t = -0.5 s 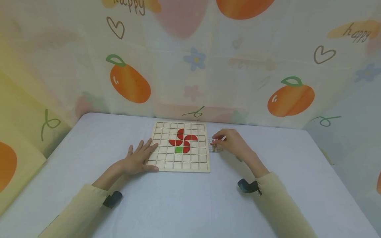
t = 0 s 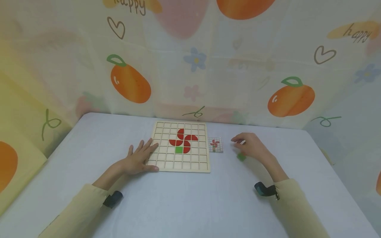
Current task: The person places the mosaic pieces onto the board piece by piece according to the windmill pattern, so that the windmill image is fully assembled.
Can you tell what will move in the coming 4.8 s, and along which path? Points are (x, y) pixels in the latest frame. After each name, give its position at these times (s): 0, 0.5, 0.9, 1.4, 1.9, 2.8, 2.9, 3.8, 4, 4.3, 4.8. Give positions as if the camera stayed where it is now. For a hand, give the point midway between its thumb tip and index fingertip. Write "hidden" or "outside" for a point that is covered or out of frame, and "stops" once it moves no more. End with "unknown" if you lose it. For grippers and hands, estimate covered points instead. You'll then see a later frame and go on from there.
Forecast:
orange square mosaic tile: hidden (245, 152) (246, 151) (245, 149) (236, 143) (212, 146) (209, 148) (181, 154) (179, 156) stops
right hand: (229, 144) (242, 150) (243, 150) (243, 148) (234, 143) (208, 145) (205, 146) (178, 152) (175, 154) stops

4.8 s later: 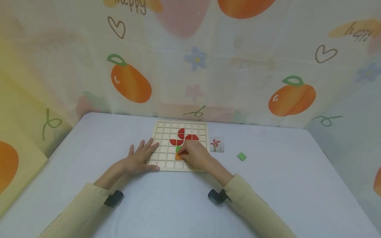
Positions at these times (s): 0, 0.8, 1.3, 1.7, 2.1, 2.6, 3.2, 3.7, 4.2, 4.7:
green square mosaic tile: (242, 157) (242, 157) (242, 157) (242, 157) (242, 157) (242, 159) (222, 154) (202, 156) (187, 161) (179, 165)
right hand: (175, 155) (205, 148) (230, 151) (237, 153) (239, 156) (239, 156) (218, 153) (198, 155) (184, 160) (176, 162)

